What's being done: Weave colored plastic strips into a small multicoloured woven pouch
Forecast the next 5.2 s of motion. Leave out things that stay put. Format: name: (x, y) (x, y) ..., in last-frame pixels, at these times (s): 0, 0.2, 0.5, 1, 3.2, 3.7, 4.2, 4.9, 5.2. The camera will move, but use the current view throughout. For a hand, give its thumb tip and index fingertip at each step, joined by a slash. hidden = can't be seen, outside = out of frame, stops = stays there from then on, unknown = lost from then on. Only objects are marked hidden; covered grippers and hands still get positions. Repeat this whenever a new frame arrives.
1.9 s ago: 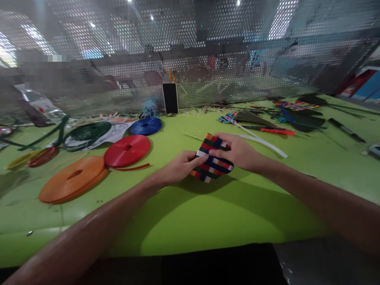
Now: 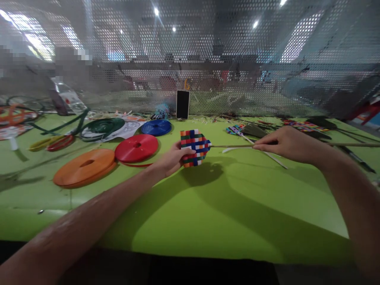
multicoloured woven pouch: (194, 148) (192, 150) (193, 150) (189, 151) (192, 148) (186, 145) (191, 148) (188, 151) (195, 160)
long thin bamboo stick: hidden hidden (284, 150) (278, 146) (294, 142) (266, 187) (274, 181) (285, 172) (274, 172)
left hand: (197, 150)/(196, 141) (199, 149)/(198, 141) (199, 148)/(200, 140) (196, 150)/(196, 140) (199, 147)/(198, 140) (192, 143)/(191, 135) (197, 146)/(197, 140) (195, 149)/(192, 142) (202, 157)/(200, 153)

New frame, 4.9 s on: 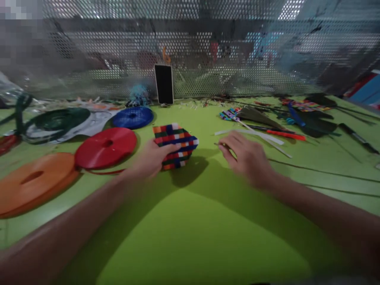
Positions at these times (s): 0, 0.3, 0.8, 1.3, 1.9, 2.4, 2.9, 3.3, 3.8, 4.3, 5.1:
multicoloured woven pouch: (175, 146) (185, 156) (189, 160) (191, 163) (191, 162) (188, 157) (191, 154) (193, 156) (196, 156) (198, 159) (192, 150)
long thin bamboo stick: (297, 167) (285, 169) (277, 169) (275, 168) (265, 165) (266, 164) (272, 166) (271, 167) (274, 163) (276, 161) (275, 156)
left hand: (184, 143)/(180, 133) (193, 153)/(191, 147) (198, 159)/(197, 149) (200, 163)/(198, 152) (199, 167)/(198, 156) (198, 159)/(192, 148) (196, 159)/(189, 145) (199, 163)/(191, 149) (191, 151)/(195, 150) (195, 155)/(197, 152) (192, 150)/(191, 141)
right hand: (221, 146)/(218, 147) (217, 159)/(215, 159) (219, 160)/(220, 167) (216, 164)/(218, 170) (217, 168)/(215, 172) (216, 164)/(213, 156) (218, 159)/(218, 163) (217, 159)/(218, 158) (218, 157)/(216, 150) (221, 160)/(213, 151) (225, 153)/(219, 148)

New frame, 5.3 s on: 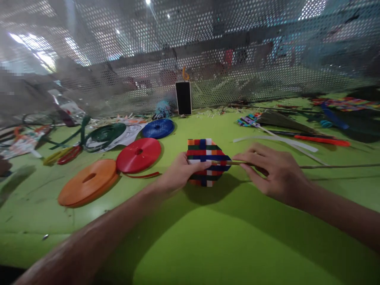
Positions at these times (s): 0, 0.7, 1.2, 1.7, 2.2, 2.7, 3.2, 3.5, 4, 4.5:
multicoloured woven pouch: (207, 162) (208, 164) (212, 166) (215, 168) (218, 166) (218, 168) (218, 168) (217, 163) (212, 155) (216, 158)
long thin bamboo stick: (303, 167) (300, 169) (303, 169) (303, 166) (304, 165) (299, 163) (297, 165) (297, 166) (294, 160) (301, 157)
left hand: (215, 163)/(213, 158) (215, 165)/(214, 158) (214, 168)/(212, 162) (216, 171)/(216, 162) (216, 168)/(217, 157) (216, 169)/(217, 160) (218, 171)/(218, 160) (214, 169)/(216, 157) (205, 157)/(205, 151) (208, 160)/(210, 153)
right hand: (244, 164)/(233, 160) (241, 166)/(236, 163) (241, 168)/(243, 173) (242, 168)/(249, 173) (243, 165)/(247, 170) (244, 167)/(246, 171) (249, 169)/(238, 159) (246, 169)/(234, 157) (242, 157)/(244, 162) (244, 159)/(246, 165)

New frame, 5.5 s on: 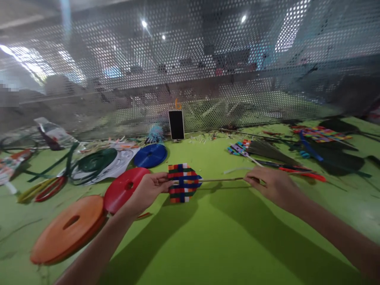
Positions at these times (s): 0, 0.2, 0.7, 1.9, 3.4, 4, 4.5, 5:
multicoloured woven pouch: (183, 183) (182, 184) (179, 178) (335, 125) (260, 132) stops
long thin bamboo stick: (249, 179) (252, 180) (273, 179) outside hidden hidden hidden hidden
orange, black and white woven piece on a stick: hidden hidden hidden hidden (251, 147) (251, 147) (238, 137) (199, 183)
dark olive fan-shaped leaf: (267, 150) (267, 150) (267, 150) (267, 150) (278, 146) (267, 137) (266, 142) (265, 152)
left hand: (179, 183)/(179, 178) (178, 182)/(177, 177) (159, 170)/(171, 163) (169, 182)/(169, 183) unknown
right hand: (248, 179)/(246, 180) (247, 181)/(244, 184) (290, 190)/(281, 187) outside (267, 144)/(269, 138) (264, 147)/(267, 140) (265, 141)/(262, 141) (237, 192)/(232, 193)

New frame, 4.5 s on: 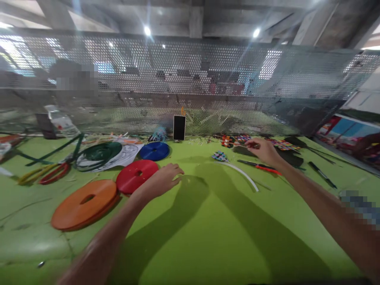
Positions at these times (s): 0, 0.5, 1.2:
orange, black and white woven piece on a stick: (228, 142) (200, 169) (191, 176)
left hand: (182, 176)/(184, 175) (199, 175)/(200, 168) (193, 169)/(190, 168)
right hand: (246, 146)/(244, 146) (228, 172)/(225, 173) (221, 182)/(217, 181)

